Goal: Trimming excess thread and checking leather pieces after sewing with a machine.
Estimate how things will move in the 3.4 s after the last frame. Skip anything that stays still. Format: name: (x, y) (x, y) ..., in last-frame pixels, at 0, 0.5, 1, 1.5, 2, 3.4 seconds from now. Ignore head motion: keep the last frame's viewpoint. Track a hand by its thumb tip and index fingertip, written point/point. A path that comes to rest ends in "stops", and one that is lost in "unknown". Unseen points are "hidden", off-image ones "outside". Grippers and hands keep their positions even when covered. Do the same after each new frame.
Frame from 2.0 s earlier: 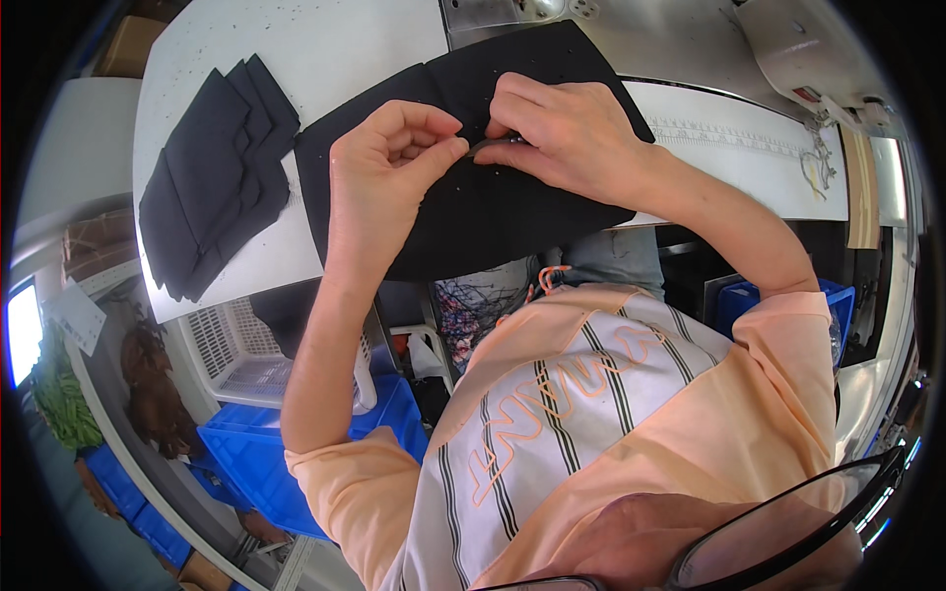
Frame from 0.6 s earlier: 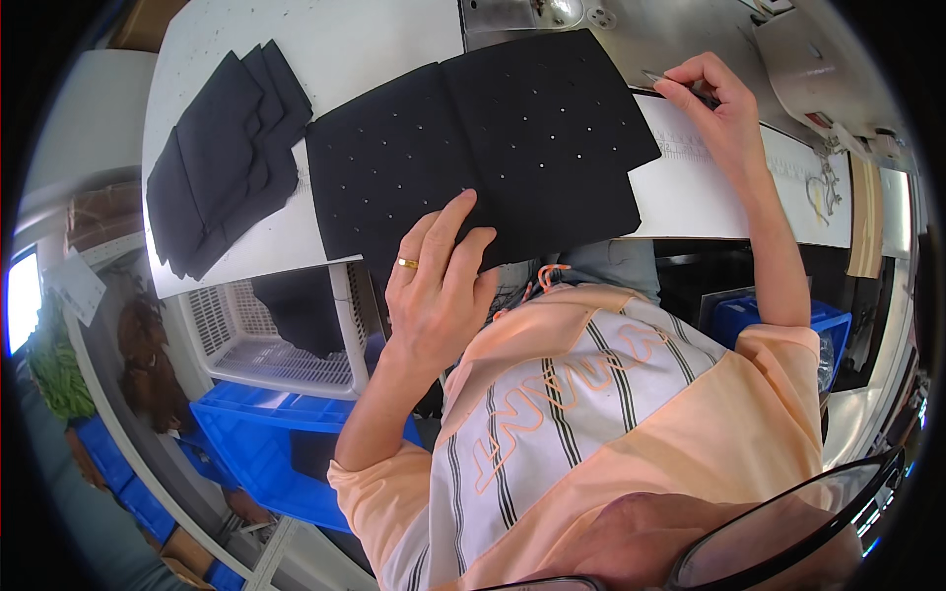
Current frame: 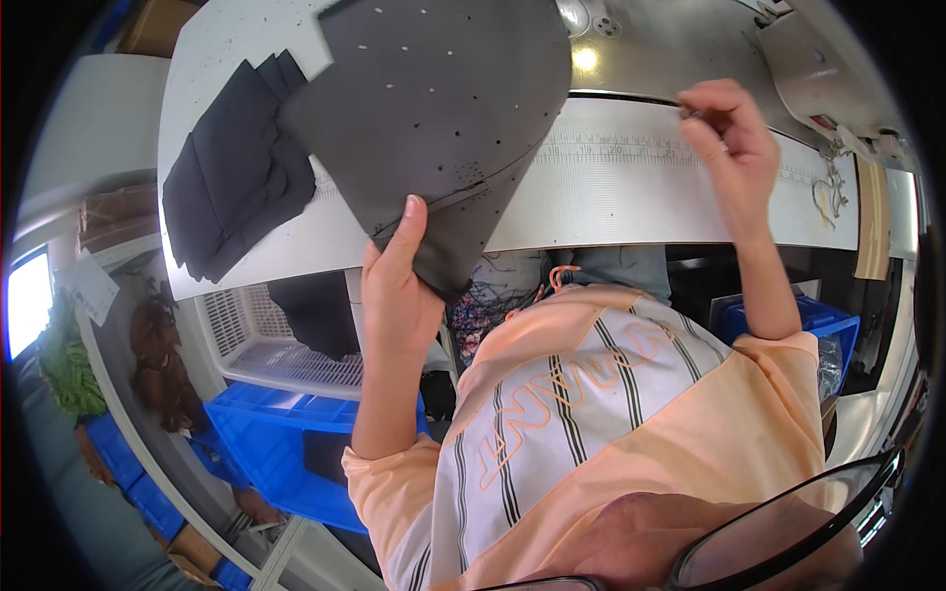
black perforated leather piece: (436, 140) (464, 164) (457, 164) (458, 163) (464, 159) (546, 192)
metal thread snips: (701, 117) (544, 185) (537, 184) (538, 195) (510, 219) (843, 160)
left hand: (421, 204)/(422, 175) (430, 200)/(444, 175) (455, 201)/(449, 170) (459, 201)/(455, 172) (455, 201)/(459, 174) (527, 268)/(547, 230)
right hand: (673, 124)/(677, 94) (531, 203)/(529, 162) (522, 201)/(521, 161) (512, 188)/(509, 157) (509, 195)/(495, 180) (811, 130)/(798, 126)

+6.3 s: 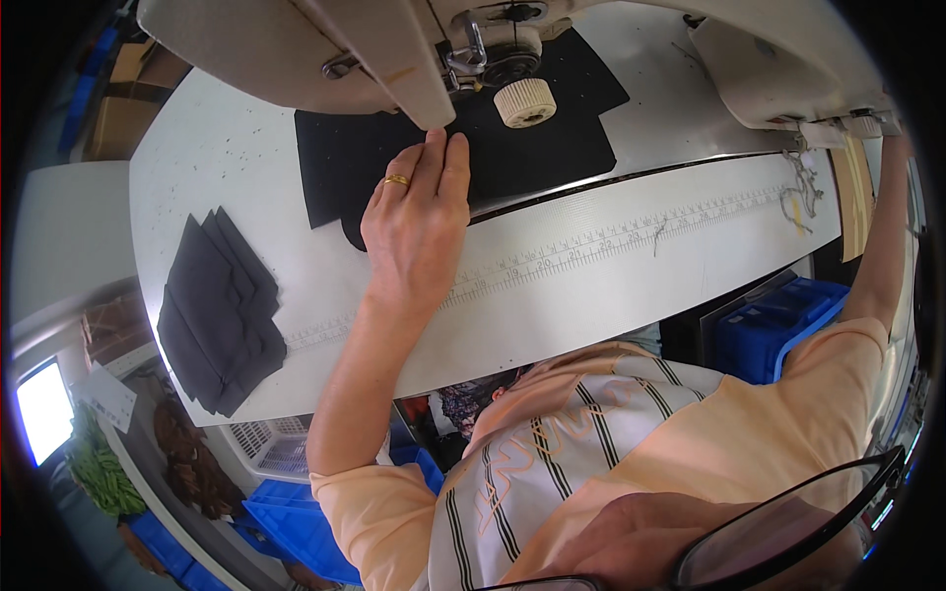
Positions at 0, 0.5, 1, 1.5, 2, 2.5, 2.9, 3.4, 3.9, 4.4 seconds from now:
metal thread snips: hidden (744, 159) (687, 83) (686, 82) (684, 81) (687, 94) (461, 131) (601, 90) (677, 108) (671, 107)

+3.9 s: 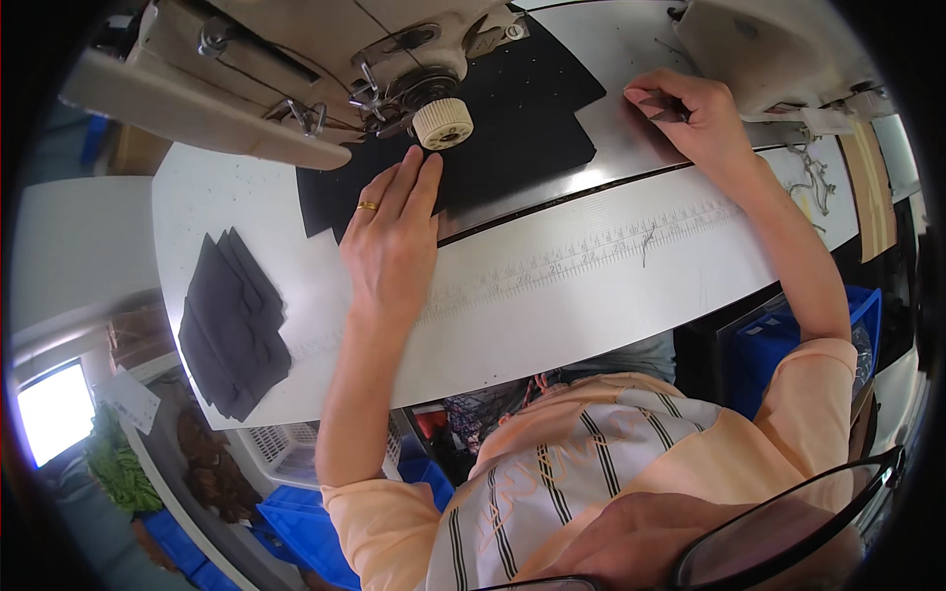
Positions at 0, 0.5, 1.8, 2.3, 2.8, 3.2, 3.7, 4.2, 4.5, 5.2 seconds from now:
black perforated leather piece: (458, 152) (452, 136) (464, 129) (452, 144) (431, 286) (444, 280) (445, 265) (456, 274) (462, 268) (428, 330)
metal thread snips: (665, 108) (659, 107) hidden hidden hidden (480, 255) (485, 280) (532, 230) (519, 291) (559, 155)
left hand: (420, 209)/(432, 160) (411, 213)/(426, 161) (444, 192)/(454, 137) (425, 207)/(438, 155) (431, 367)/(436, 333) (443, 346)/(439, 318) (440, 323)/(437, 304) (433, 348)/(444, 321) (447, 324)/(449, 304) (396, 382)/(395, 352)

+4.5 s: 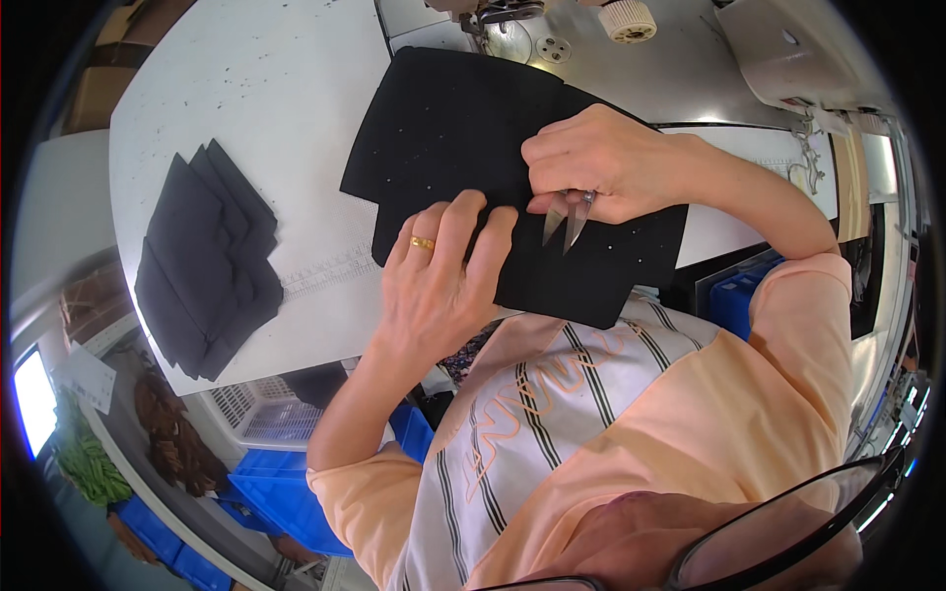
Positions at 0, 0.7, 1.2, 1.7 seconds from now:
black perforated leather piece: (510, 183) (469, 248) (473, 253) (464, 259)
metal thread snips: (569, 213) (617, 92) (705, 23) (516, 278)
left hand: (486, 244)/(496, 221) (424, 310)/(433, 273) (447, 333)/(453, 289) (437, 335)/(452, 303)
right hand: (554, 208)/(575, 192) (582, 86)/(572, 80) (676, 25)/(683, 31) (510, 238)/(500, 230)

